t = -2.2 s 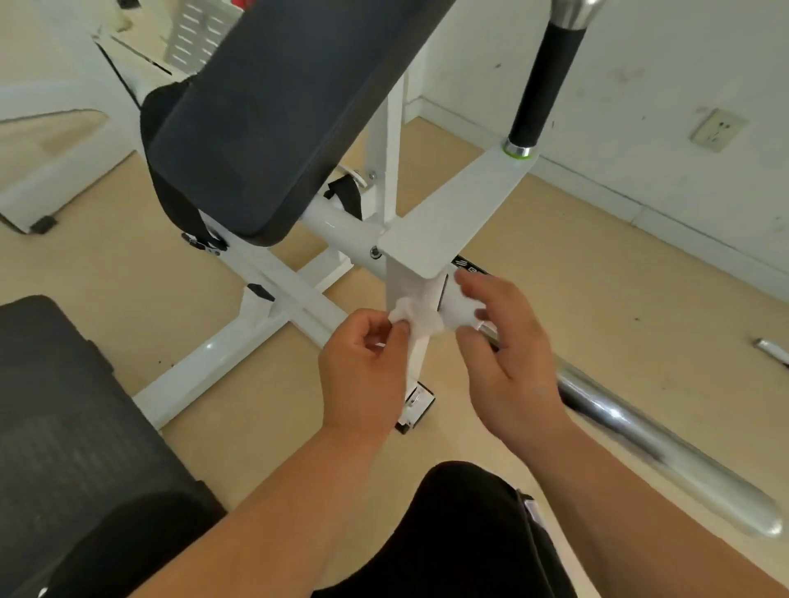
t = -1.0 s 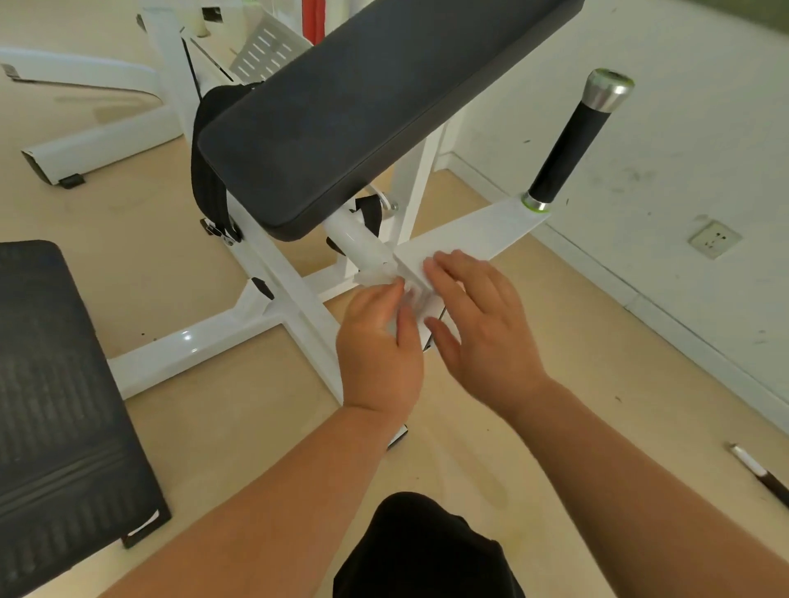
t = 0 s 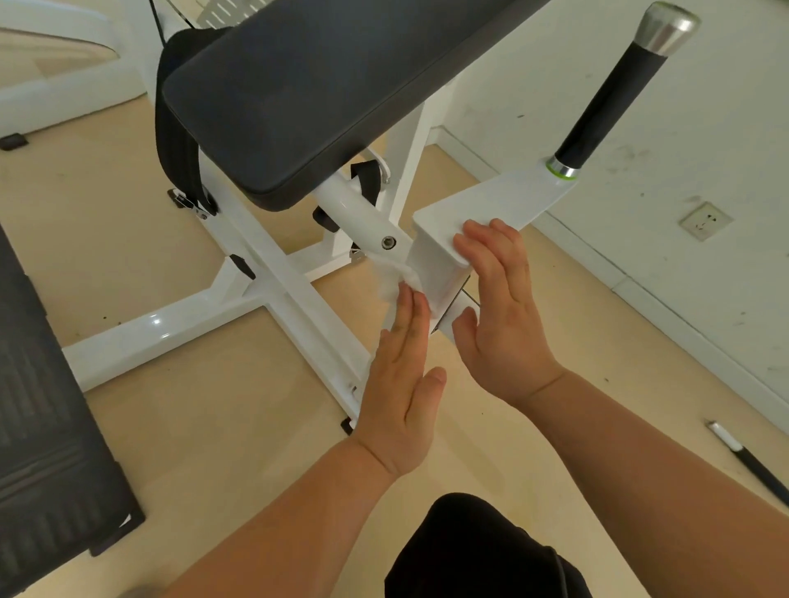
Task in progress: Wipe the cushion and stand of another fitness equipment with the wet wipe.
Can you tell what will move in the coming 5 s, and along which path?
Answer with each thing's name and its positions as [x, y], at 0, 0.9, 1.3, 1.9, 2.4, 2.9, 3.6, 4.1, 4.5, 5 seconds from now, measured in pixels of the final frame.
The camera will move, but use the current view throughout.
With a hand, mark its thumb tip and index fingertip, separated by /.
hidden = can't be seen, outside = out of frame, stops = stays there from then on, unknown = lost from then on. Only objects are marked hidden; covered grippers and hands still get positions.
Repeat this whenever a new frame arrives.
white wet wipe: [397, 279] [406, 286] [423, 263] [395, 297] [386, 322] [374, 350] [370, 381] [374, 363] hidden hidden
left hand: [431, 363]/[416, 295] [441, 348]/[417, 293] [446, 325]/[424, 264] [435, 346]/[405, 293] [427, 362]/[394, 322] [405, 392]/[378, 347] [407, 417]/[368, 381] [381, 374]/[378, 354] [397, 325]/[412, 301] [349, 362]/[379, 343]
right hand: [471, 295]/[460, 239] [478, 307]/[466, 238] [478, 304]/[466, 241] [477, 311]/[461, 243] [468, 320]/[488, 248] [424, 397]/[375, 363] [435, 364]/[405, 320] [436, 375]/[407, 326] [430, 387]/[416, 345] [369, 421]/[383, 349]

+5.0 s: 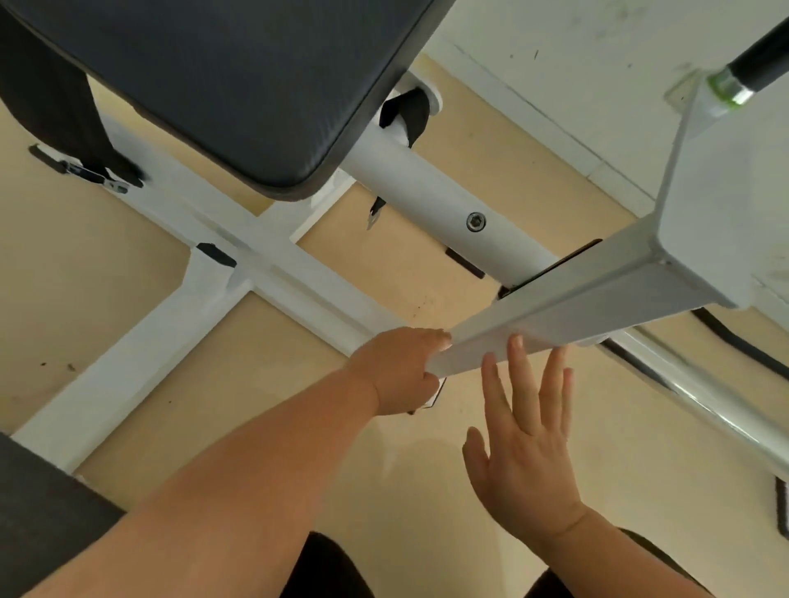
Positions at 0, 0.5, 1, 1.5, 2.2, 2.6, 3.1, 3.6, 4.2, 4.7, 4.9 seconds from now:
white wet wipe: hidden hidden [401, 315] [366, 293] [349, 276] [394, 321] [301, 237] [314, 259] [246, 211] [263, 314] [286, 314]
left hand: [429, 362]/[449, 327] [376, 354]/[405, 317] [357, 320]/[385, 280] [277, 295]/[300, 251] [270, 301]/[299, 252] [273, 298]/[295, 251] [224, 272]/[201, 219] [215, 304]/[197, 250] [208, 296]/[200, 249] [233, 302]/[213, 242] [237, 313]/[219, 253]
right hand: [484, 431]/[492, 354] [398, 378]/[382, 361] [358, 353]/[386, 301] [321, 348]/[351, 287] [291, 338]/[333, 273] [340, 377]/[383, 318] [261, 314]/[278, 234] [295, 327]/[293, 260] [246, 268]/[233, 210] [278, 316]/[266, 311] [299, 325]/[284, 299]

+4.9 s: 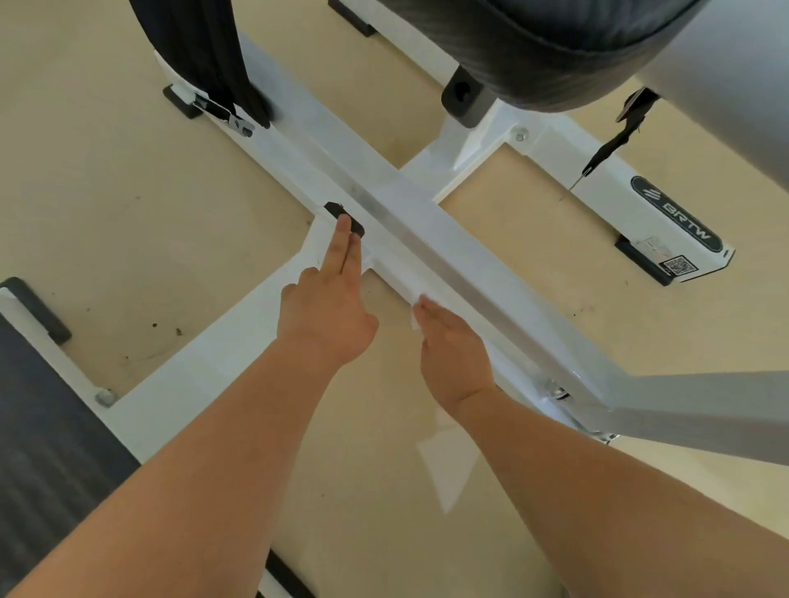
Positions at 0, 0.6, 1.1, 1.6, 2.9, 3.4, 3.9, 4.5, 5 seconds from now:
white wet wipe: [418, 316] [420, 268] [433, 279] [411, 265] [455, 309] [434, 302] [415, 295] [258, 306] [237, 317]
left hand: [364, 309]/[350, 230] [365, 314]/[352, 228] [370, 314]/[352, 228] [364, 316]/[350, 229] [375, 318]/[354, 231] [373, 320]/[357, 231] [271, 392]/[243, 335] [181, 406]/[149, 414] [160, 410]/[133, 426]
right hand: [434, 332]/[416, 296] [381, 320]/[415, 258] [400, 339]/[424, 279] [383, 328]/[401, 262] [410, 372]/[452, 304] [435, 371]/[486, 316] [436, 324]/[414, 302] [262, 374]/[243, 316] [255, 383]/[220, 320]

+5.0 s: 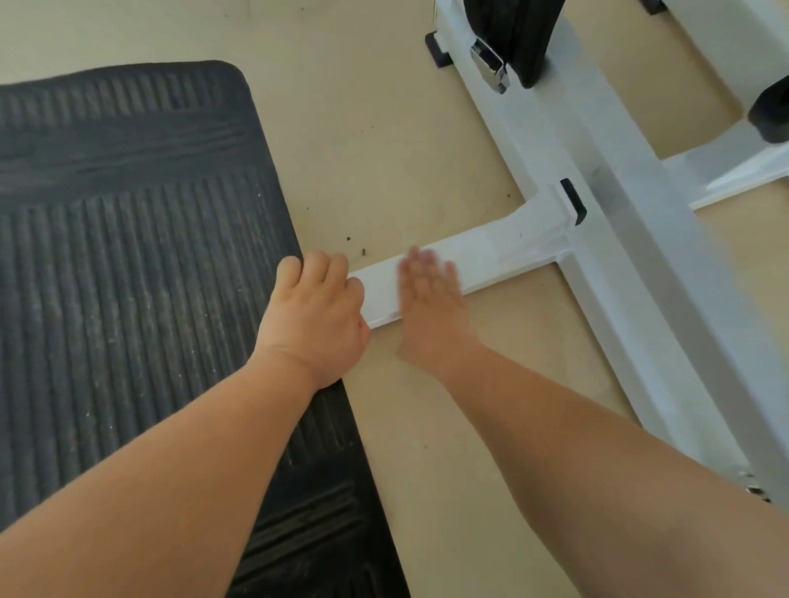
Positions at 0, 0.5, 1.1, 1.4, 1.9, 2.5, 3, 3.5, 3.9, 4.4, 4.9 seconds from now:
white wet wipe: [422, 258] [450, 241] [410, 254] [457, 266] [380, 272] [524, 199] [519, 198] [523, 175] [533, 222] [537, 260] outside
left hand: [352, 307]/[330, 310] [347, 302]/[318, 324] [345, 305]/[321, 326] [342, 305]/[318, 327] [342, 306]/[316, 329] [429, 315]/[409, 300] [462, 359]/[433, 298] [459, 367]/[434, 292] [459, 365]/[430, 290] [556, 274]/[520, 238] [784, 307]/outside
right hand: [411, 321]/[408, 254] [429, 316]/[439, 244] [408, 328]/[403, 256] [456, 330]/[441, 261] [419, 328]/[376, 276] [534, 262]/[524, 202] [538, 248]/[521, 195] [534, 233]/[520, 172] [555, 260]/[527, 225] [569, 262]/[543, 258] outside/[746, 231]

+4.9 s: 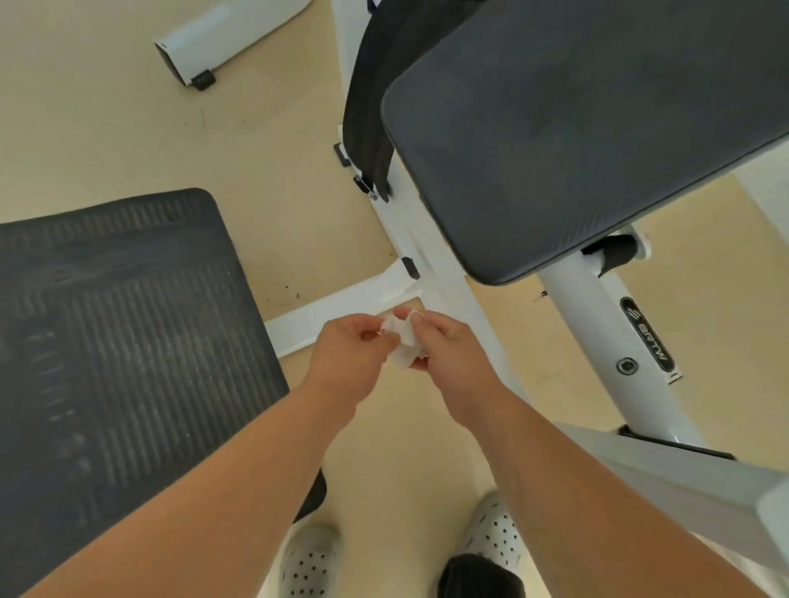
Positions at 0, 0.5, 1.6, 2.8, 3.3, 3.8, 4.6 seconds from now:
white wet wipe: [402, 339] hidden hidden hidden hidden outside outside

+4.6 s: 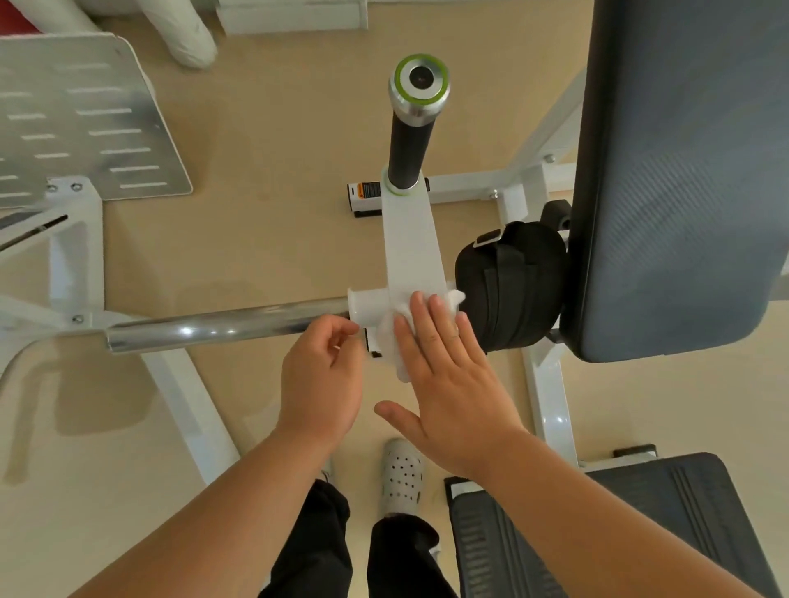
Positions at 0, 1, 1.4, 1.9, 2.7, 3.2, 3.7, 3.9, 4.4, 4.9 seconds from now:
white wet wipe: [415, 330] [430, 367] [396, 230] [430, 361] [421, 345] [413, 88] [391, 62] [414, 78] [386, 97] [398, 81]
left hand: [354, 336]/[365, 331] [396, 344]/[394, 365] [394, 345]/[391, 370] [394, 344]/[389, 367] [380, 343]/[366, 370] [344, 39]/[396, 61] outside/[391, 74] outside/[404, 77] [295, 7]/[404, 92] [285, 16]/[380, 103]
right hand: [380, 396]/[406, 315] [440, 444]/[422, 366] [382, 280]/[379, 212] [436, 439]/[427, 362] [408, 383]/[411, 321] [442, 102]/[447, 53] [387, 139]/[391, 25] [389, 153]/[430, 39] [408, 155]/[392, 64] [392, 78]/[387, 67]

